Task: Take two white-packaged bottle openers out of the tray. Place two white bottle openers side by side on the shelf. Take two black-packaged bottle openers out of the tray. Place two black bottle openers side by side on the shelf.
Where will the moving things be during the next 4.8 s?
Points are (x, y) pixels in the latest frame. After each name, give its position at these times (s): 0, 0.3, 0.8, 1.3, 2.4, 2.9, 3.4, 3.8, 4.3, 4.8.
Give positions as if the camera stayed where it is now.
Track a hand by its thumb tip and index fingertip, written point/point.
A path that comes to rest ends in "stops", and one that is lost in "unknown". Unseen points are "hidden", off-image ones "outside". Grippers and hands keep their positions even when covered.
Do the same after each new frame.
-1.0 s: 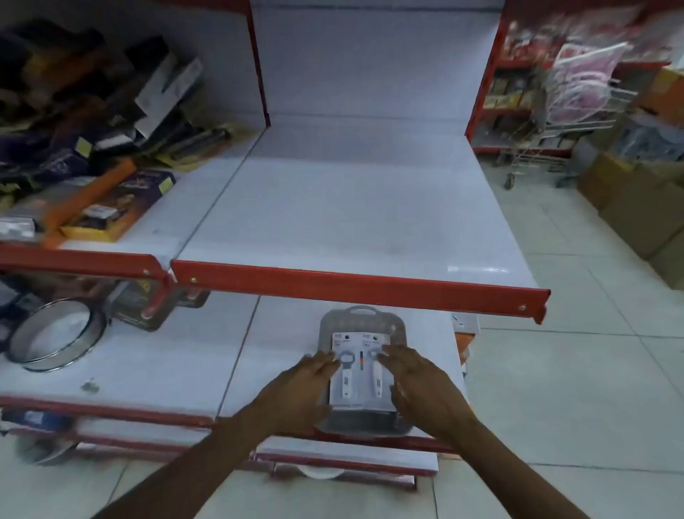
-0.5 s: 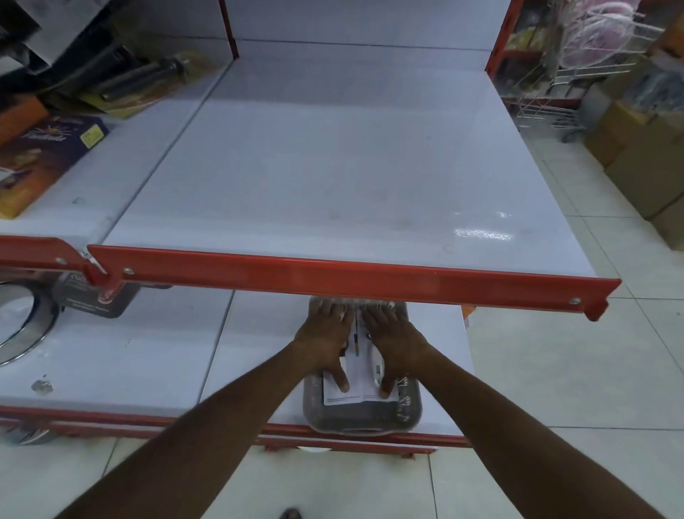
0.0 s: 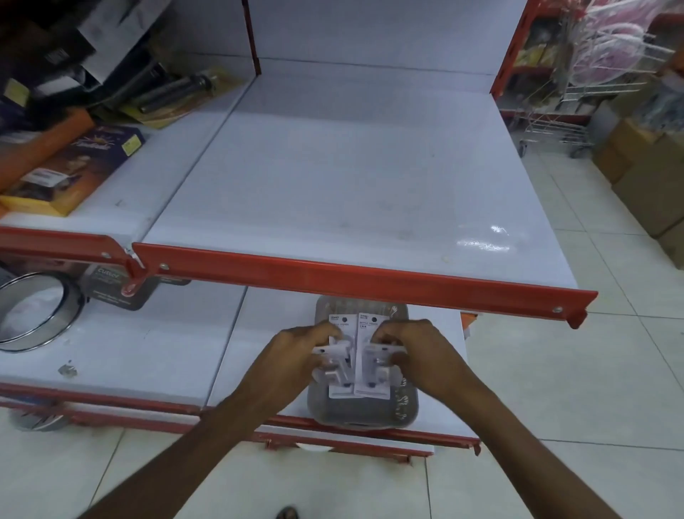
white bottle opener pack, straight handle: (339, 355) (286, 339) (326, 201) (325, 217) (331, 226) stops
white bottle opener pack, rounded handle: (375, 356) (375, 349) (396, 195) (391, 220) (384, 230) stops
black bottle opener pack: hidden (341, 367) (341, 367) (341, 367) (341, 367) (341, 367) (341, 367) (346, 373) (346, 399) (445, 206)
black bottle opener pack: hidden (373, 371) (373, 371) (373, 371) (373, 371) (373, 371) (373, 371) (378, 374) (483, 460) (533, 213)
left hand: (325, 358)/(337, 336) (295, 301)/(277, 274) (335, 148)/(326, 138) (326, 246)/(341, 194) (320, 284)/(331, 226) (347, 385)/(350, 332) (356, 398)/(345, 356) (350, 372)/(353, 326) (328, 294)/(321, 270) (428, 150)/(423, 129)
right hand: (389, 362)/(373, 344) (408, 308)/(385, 284) (401, 140)/(390, 128) (384, 234)/(380, 197) (407, 312)/(398, 265) (372, 391)/(373, 330) (360, 402)/(363, 333) (374, 371)/(370, 331) (449, 300)/(440, 286) (519, 152)/(500, 142)

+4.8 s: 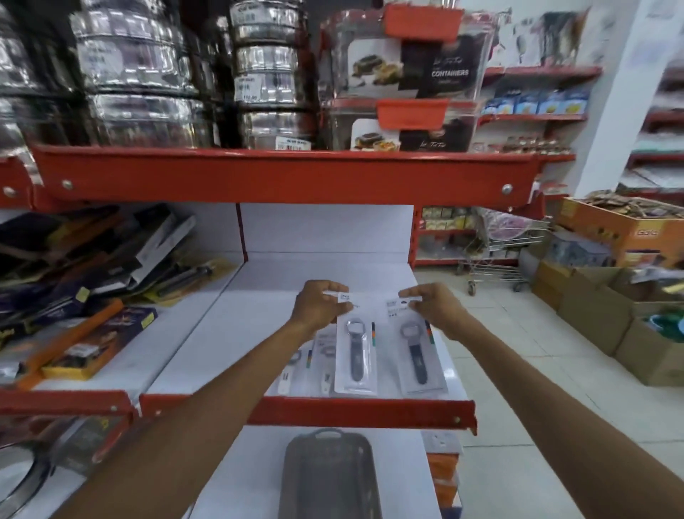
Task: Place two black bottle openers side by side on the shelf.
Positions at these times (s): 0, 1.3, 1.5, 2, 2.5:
black bottle opener pack: (356, 346) (369, 366) stops
black bottle opener pack: (415, 346) (414, 368) (414, 369) (407, 369) (407, 369)
left hand: (352, 308)/(348, 295) (371, 390)/(375, 343) (372, 390)/(375, 344) (317, 374)/(322, 323) (289, 392)/(300, 344)
right hand: (414, 304)/(402, 298) (399, 373)/(401, 348) (399, 374)/(401, 349) (348, 360)/(351, 334) (323, 377)/(323, 347)

